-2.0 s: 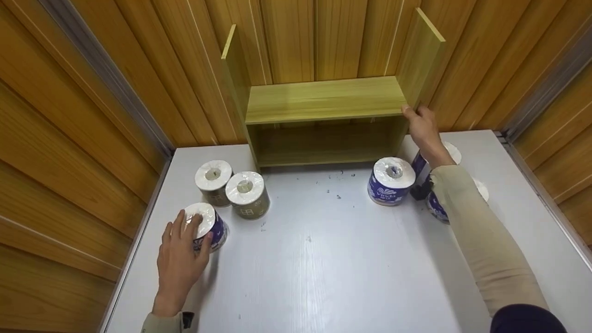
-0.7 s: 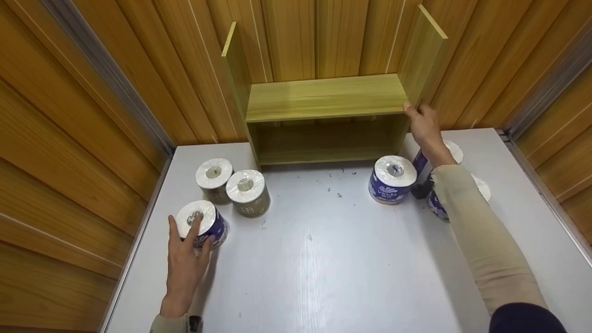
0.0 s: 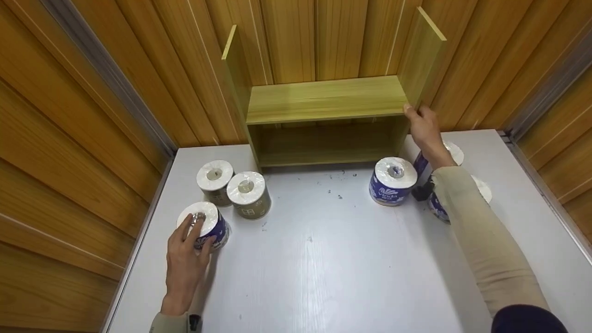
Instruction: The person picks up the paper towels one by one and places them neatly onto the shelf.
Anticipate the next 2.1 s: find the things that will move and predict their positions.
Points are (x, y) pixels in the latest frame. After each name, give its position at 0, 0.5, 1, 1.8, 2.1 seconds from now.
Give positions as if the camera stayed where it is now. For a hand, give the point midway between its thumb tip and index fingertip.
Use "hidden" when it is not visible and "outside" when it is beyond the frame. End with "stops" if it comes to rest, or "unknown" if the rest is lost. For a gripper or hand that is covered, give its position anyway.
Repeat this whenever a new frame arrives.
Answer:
blue-wrapped Vinda paper roll: (204, 227) (204, 222) (203, 218) (201, 208) (203, 206)
left hand: (213, 231) (213, 227) (212, 223) (210, 214) (212, 212)

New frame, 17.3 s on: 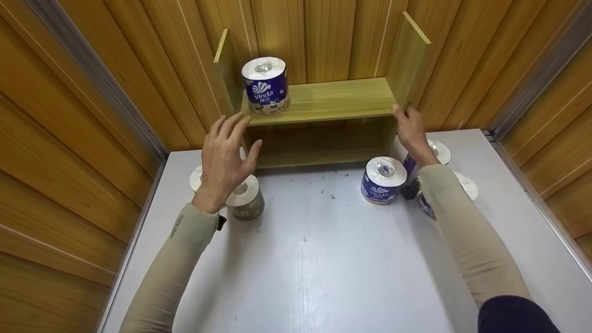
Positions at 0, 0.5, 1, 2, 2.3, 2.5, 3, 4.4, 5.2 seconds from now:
left hand: (260, 130) (253, 145) (254, 158) (254, 182) (254, 188) (254, 191) stops

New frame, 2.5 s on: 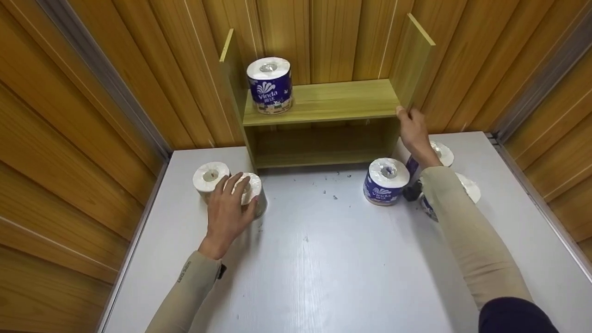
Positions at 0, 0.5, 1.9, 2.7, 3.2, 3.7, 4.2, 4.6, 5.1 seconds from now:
olive-wrapped paper roll: (245, 196) (246, 196) (246, 195) (249, 192) (252, 190) (255, 187) (260, 184) (263, 182) (266, 176)
left hand: (257, 191) (256, 197) (257, 197) (260, 194) (262, 192) (266, 188) (271, 185) (273, 184) (276, 178)

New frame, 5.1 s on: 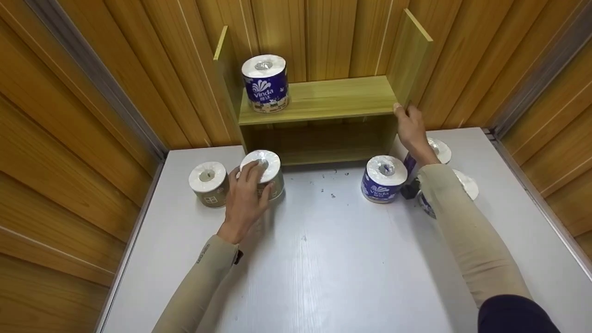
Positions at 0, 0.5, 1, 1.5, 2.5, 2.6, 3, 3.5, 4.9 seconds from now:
olive-wrapped paper roll: (263, 176) (266, 171) (267, 168) (268, 166) (270, 163) (270, 163) (270, 161) (269, 159) (271, 149)
left hand: (273, 177) (276, 172) (278, 169) (278, 166) (281, 163) (281, 163) (281, 161) (281, 158) (282, 150)

